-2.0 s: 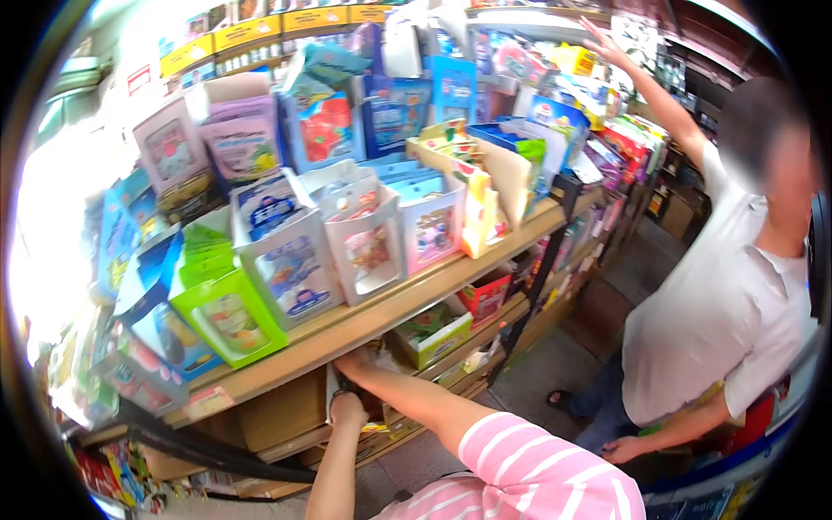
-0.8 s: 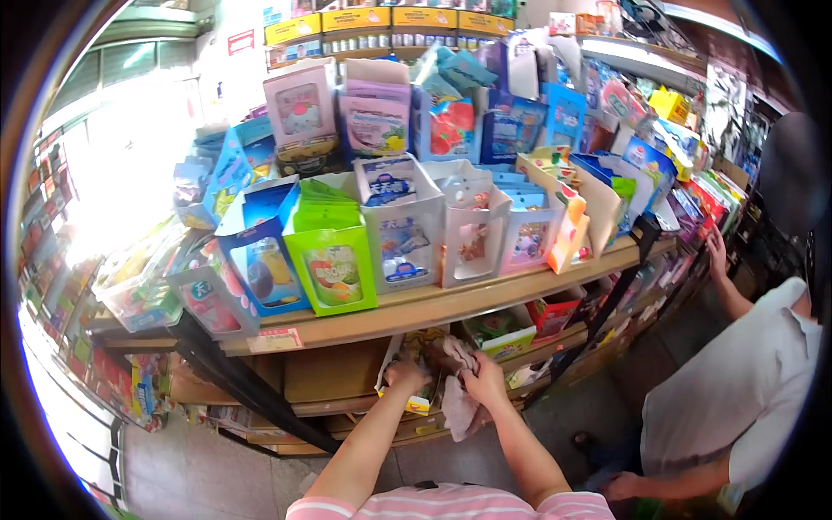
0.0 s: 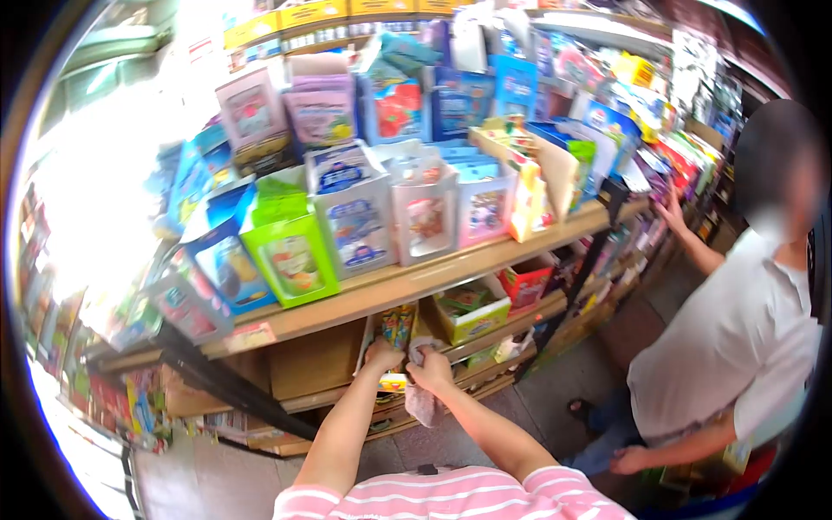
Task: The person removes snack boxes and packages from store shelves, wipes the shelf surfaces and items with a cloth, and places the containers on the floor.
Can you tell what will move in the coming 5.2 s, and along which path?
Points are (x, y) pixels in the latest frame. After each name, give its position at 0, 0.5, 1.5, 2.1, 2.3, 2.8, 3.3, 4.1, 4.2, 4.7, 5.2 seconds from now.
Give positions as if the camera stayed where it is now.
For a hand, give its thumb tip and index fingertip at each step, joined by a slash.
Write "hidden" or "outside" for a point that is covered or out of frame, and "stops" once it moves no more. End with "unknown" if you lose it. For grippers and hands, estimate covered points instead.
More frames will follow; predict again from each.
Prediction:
pink cleaning cloth: (420, 394) (431, 392) (436, 376) (379, 335) (436, 351) (390, 379) (393, 392) (450, 405) (449, 400) (463, 384) (469, 378)
yellow candy display box: (393, 344) (388, 349) (372, 354) (372, 354) (372, 354) (372, 354) (372, 354) (390, 345) (389, 342) stops
bunch of yellow candy packets: (395, 328) (396, 327) (350, 357) (385, 390) (386, 378) (359, 360) (361, 371) (380, 352) (386, 350) (389, 341) (389, 341)
left hand: (404, 357)/(386, 346) (403, 342)/(384, 328) (361, 359)/(361, 350) (400, 403)/(395, 382) (393, 404)/(386, 378) (377, 369)/(384, 359) (356, 366)/(374, 361) (386, 332)/(384, 336) (392, 335)/(385, 334) (400, 334)/(390, 320) (426, 330)/(412, 331)
right hand: (410, 365)/(421, 350) (415, 362)/(424, 351) (421, 343)/(435, 332) (394, 340)/(394, 331) (435, 324)/(440, 314) (388, 406)/(390, 386) (380, 395)/(388, 365) (428, 393)/(428, 355) (417, 390)/(417, 361) (416, 383)/(421, 375) (422, 381)/(423, 371)

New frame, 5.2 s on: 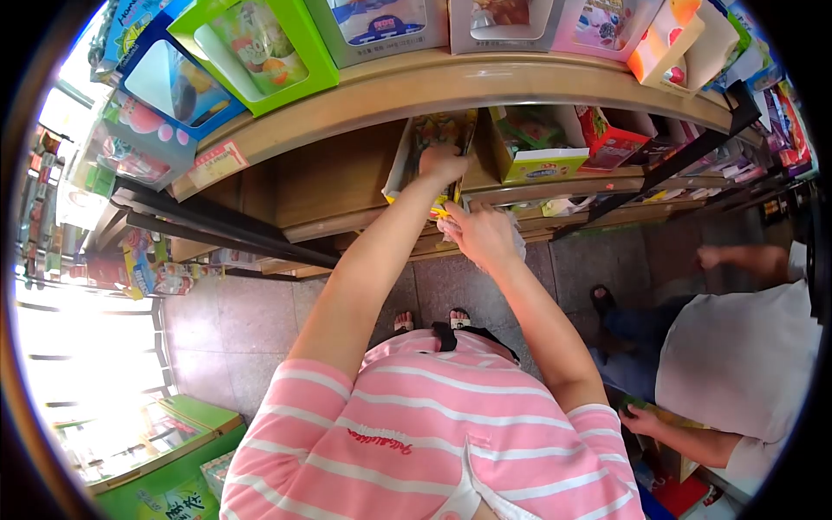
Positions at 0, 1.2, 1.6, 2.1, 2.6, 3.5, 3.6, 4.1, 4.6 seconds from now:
pink cleaning cloth: (515, 240) (417, 163) (461, 222) (427, 234) (553, 200) (553, 219) (544, 228) (467, 201) (451, 133)
yellow candy display box: (429, 162) (425, 170) (425, 170) (425, 170) (425, 170) (434, 163) (433, 162) (337, 286) (282, 368)
small bunch of colorful candy packets: (449, 140) (416, 221) (426, 208) (430, 185) (439, 178) (448, 158) (448, 158) hidden hidden
left hand: (473, 158)/(455, 156) (397, 175)/(421, 166) (400, 216)/(417, 178) (414, 152)/(417, 153) (440, 136)/(434, 122) (421, 202)/(417, 202) (425, 203)/(416, 193) (332, 350)/(327, 319) (299, 414)/(293, 395)
right hand: (454, 228)/(458, 215) (415, 203)/(427, 171) (458, 146)/(468, 140) (435, 188)/(434, 177) (566, 174)/(554, 161) (559, 184)/(548, 169) (547, 187)/(539, 172) (459, 169)/(469, 143) (406, 119)/(413, 96)

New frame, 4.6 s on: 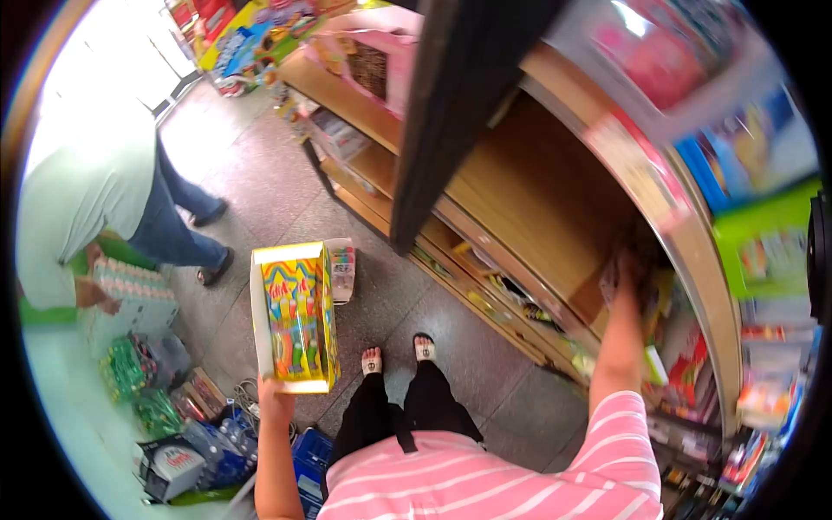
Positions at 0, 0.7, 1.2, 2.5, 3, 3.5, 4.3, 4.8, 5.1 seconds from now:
pink cleaning cloth: (616, 276) (486, 165) (596, 302) (593, 302) (277, 305) (393, 298) (404, 377) (390, 353) (397, 327)
yellow candy display box: (295, 316) (289, 363) (291, 354) (269, 350) (205, 348) (261, 329) (348, 334) (358, 302) (377, 288)
left hand: (281, 385)/(281, 349) (310, 425)/(293, 396) (298, 423)/(295, 387) (280, 406)/(272, 375) (210, 398)/(217, 377) (251, 376)/(261, 354) (344, 380)/(331, 358) (334, 332)/(327, 313) (342, 323)/(330, 310)
right hand: (604, 229)/(623, 219) (477, 153)/(471, 135) (594, 303)/(604, 284) (596, 280)/(616, 279) (298, 274)/(287, 264) (432, 287)/(410, 278) (383, 352)/(390, 346) (380, 325)/(384, 322) (389, 303)/(393, 302)

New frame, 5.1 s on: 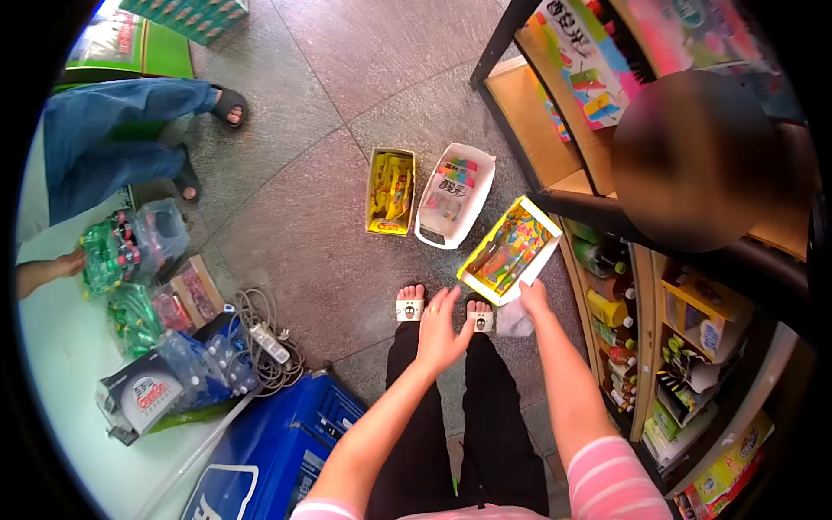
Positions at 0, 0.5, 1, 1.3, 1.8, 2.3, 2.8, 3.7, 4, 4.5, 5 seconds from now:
pink cleaning cloth: (515, 318) (499, 269) (594, 364) (637, 438) (644, 455) outside outside hidden hidden (752, 416) (761, 424)
yellow candy display box: (510, 251) (490, 225) (507, 242) stops
lime green and white snack box: (734, 461) (734, 461) (734, 461) (734, 461) (734, 461) (734, 461) (734, 461) (746, 476) hidden hidden hidden
left hand: (472, 320)/(458, 289) (462, 303)/(460, 300) (99, 90)/(100, 56) unknown
right hand: (519, 281)/(522, 279) (493, 248)/(503, 244) (582, 365)/(589, 336) (625, 454)/(646, 412) (625, 470)/(658, 438) outside outside unknown

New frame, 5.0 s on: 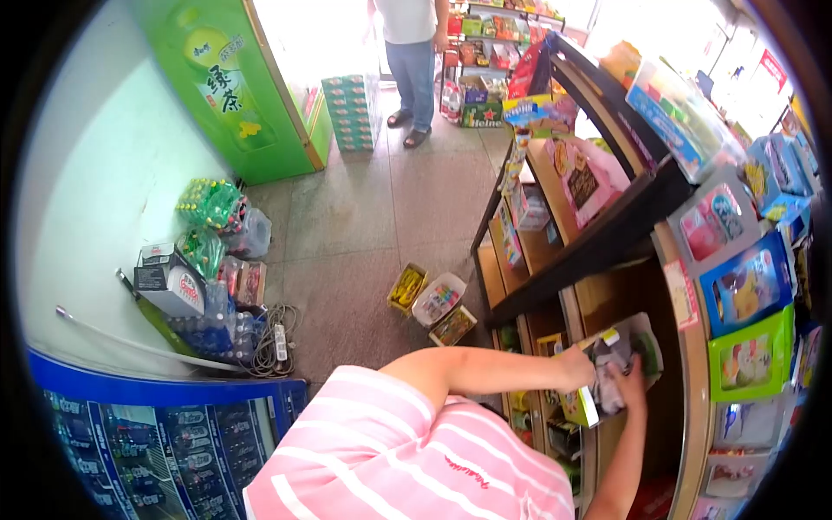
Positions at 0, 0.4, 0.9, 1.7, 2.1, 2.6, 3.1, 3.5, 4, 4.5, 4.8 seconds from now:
pink cleaning cloth: (611, 380) (657, 401) (637, 379) (615, 355) (610, 357) (611, 355) (622, 363) (614, 368) (621, 363) (626, 363) (612, 348)
left hand: (567, 383)/(568, 382) (573, 384)/(585, 368) (578, 387)/(603, 375) (577, 368)/(588, 346) unknown
right hand: (612, 367)/(633, 350) (669, 394)/(686, 382) (646, 369)/(668, 354) (616, 371)/(631, 349) (614, 370)/(627, 349) (619, 368)/(630, 347) (631, 365)/(647, 345) (609, 373)/(630, 341) (613, 370)/(626, 343) (629, 371)/(643, 342) (606, 371)/(614, 339)

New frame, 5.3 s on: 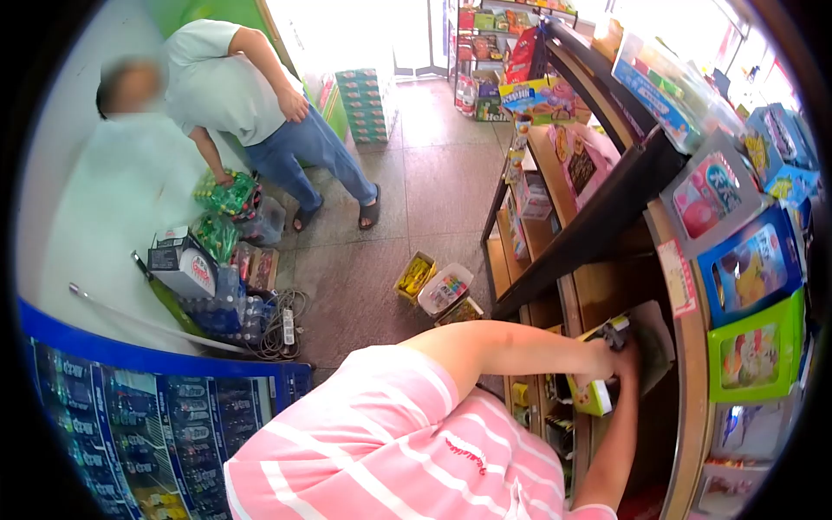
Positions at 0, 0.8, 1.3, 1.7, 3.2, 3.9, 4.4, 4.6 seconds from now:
pink cleaning cloth: (614, 338) (597, 346) (646, 368) (605, 351) (650, 330) (658, 389) (639, 364) (643, 391)
lime green and white snack box: (619, 360) (625, 362) (622, 363) (629, 365) (607, 375) (604, 384) stops
green snack pouch: hidden hidden hidden hidden (641, 330) (640, 357) (648, 338) (638, 358)
left hand: (577, 384)/(586, 376) (578, 363)/(581, 347) (574, 364)/(575, 346) (582, 371)/(579, 354) (607, 386)/(606, 375) (651, 343)/(656, 335) (659, 326)/(662, 314) (662, 328)/(661, 331)
right hand: (608, 345)/(619, 329) (586, 366)/(597, 343) (652, 356)/(660, 350) (600, 372)/(608, 352) (643, 346)/(661, 329) (680, 368)/(672, 359) (653, 360)/(674, 351) (670, 387)/(671, 376)

